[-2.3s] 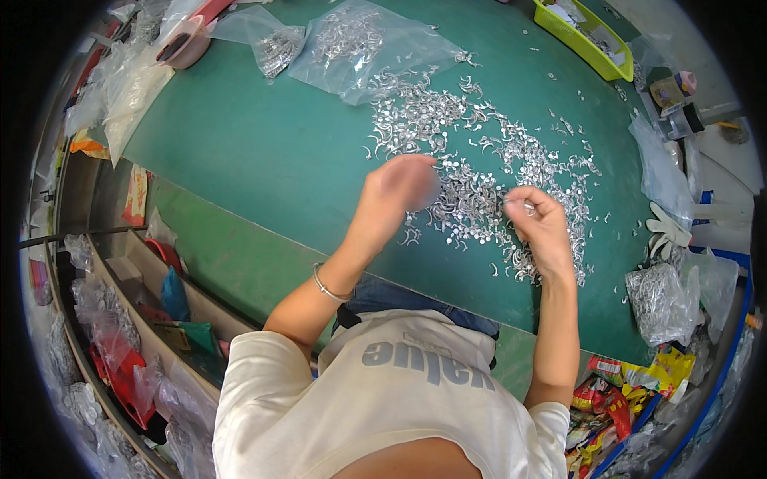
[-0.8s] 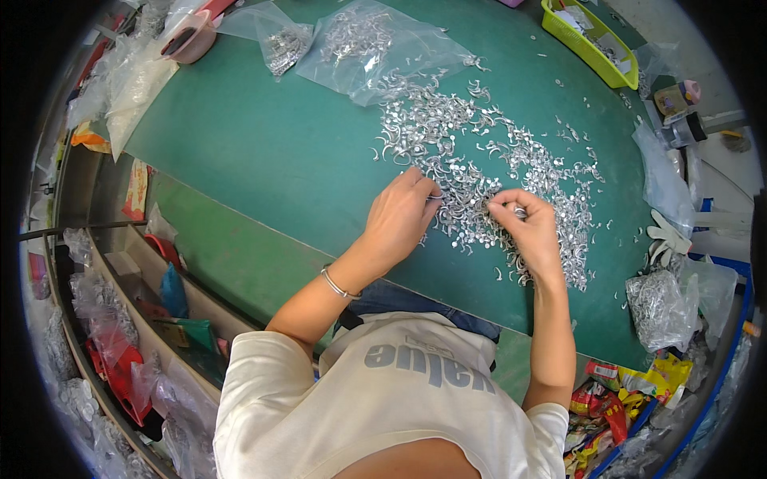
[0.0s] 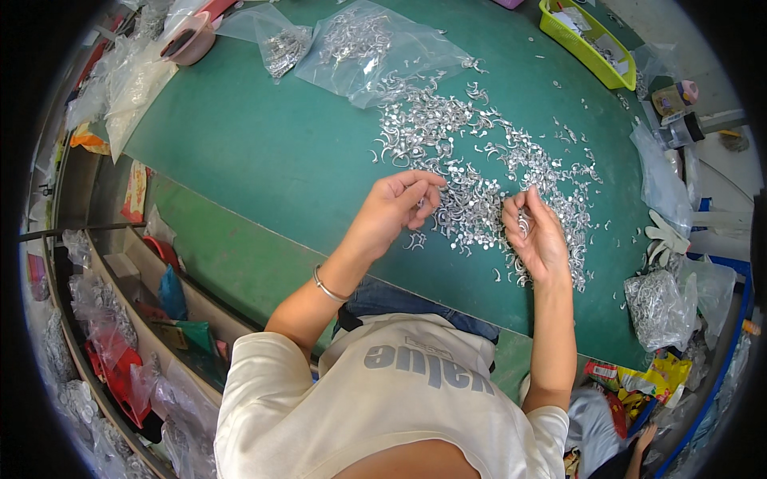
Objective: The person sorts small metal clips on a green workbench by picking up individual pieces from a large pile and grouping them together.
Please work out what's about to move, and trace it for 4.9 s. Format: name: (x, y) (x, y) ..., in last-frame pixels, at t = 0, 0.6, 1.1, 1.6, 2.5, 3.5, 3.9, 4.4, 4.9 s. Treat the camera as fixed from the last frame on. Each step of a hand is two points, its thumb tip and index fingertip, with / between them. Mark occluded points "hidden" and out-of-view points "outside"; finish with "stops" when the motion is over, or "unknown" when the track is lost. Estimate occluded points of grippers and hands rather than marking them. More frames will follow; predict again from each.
bunch of small silver metal clips: (421, 201) (431, 197) (423, 184) (425, 183) (429, 181) hidden hidden (441, 182) (433, 176)
bunch of small silver metal clips: (524, 222) (514, 203) (516, 214) (505, 221) (514, 215) (532, 214) (528, 204) (551, 210) (548, 210)
left hand: (427, 184)/(440, 190) (444, 200)/(439, 189) (421, 165)/(441, 169) (451, 205)/(451, 192) (427, 169)/(445, 167) (449, 186)/(450, 172) (450, 187)/(449, 174) (449, 183)/(451, 177) (457, 184)/(457, 180)
right hand: (523, 192)/(508, 191) (490, 199)/(493, 193) (520, 184)/(516, 189) (491, 219)/(495, 216) (529, 190)/(505, 186) (540, 189)/(531, 190) (505, 202)/(510, 198) (566, 188)/(552, 177) (521, 204)/(523, 200)

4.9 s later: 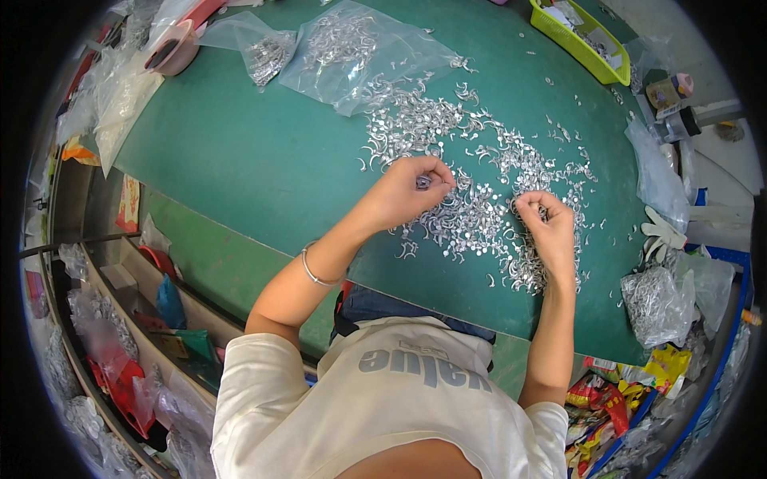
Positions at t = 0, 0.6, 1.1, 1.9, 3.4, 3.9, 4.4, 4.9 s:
bunch of small silver metal clips: (423, 182) (415, 158) (433, 235) (363, 230) hidden hidden hidden (424, 222)
few curved silver metal clips: hidden hidden hidden hidden hidden (511, 232) (508, 222) (505, 211)
left hand: (448, 190)/(448, 186) (412, 140)/(428, 139) (446, 195)/(475, 198) (354, 208)/(377, 188) (405, 214)/(414, 221) (451, 234)/(448, 220) (437, 201)/(435, 211) (429, 194)/(440, 202)
right hand: (515, 206)/(516, 203) (523, 191)/(510, 197) (437, 253)/(427, 228) (469, 237)/(462, 216) (474, 242)/(474, 227) (514, 218)/(505, 225) (469, 218)/(475, 213) (530, 196)/(515, 195)

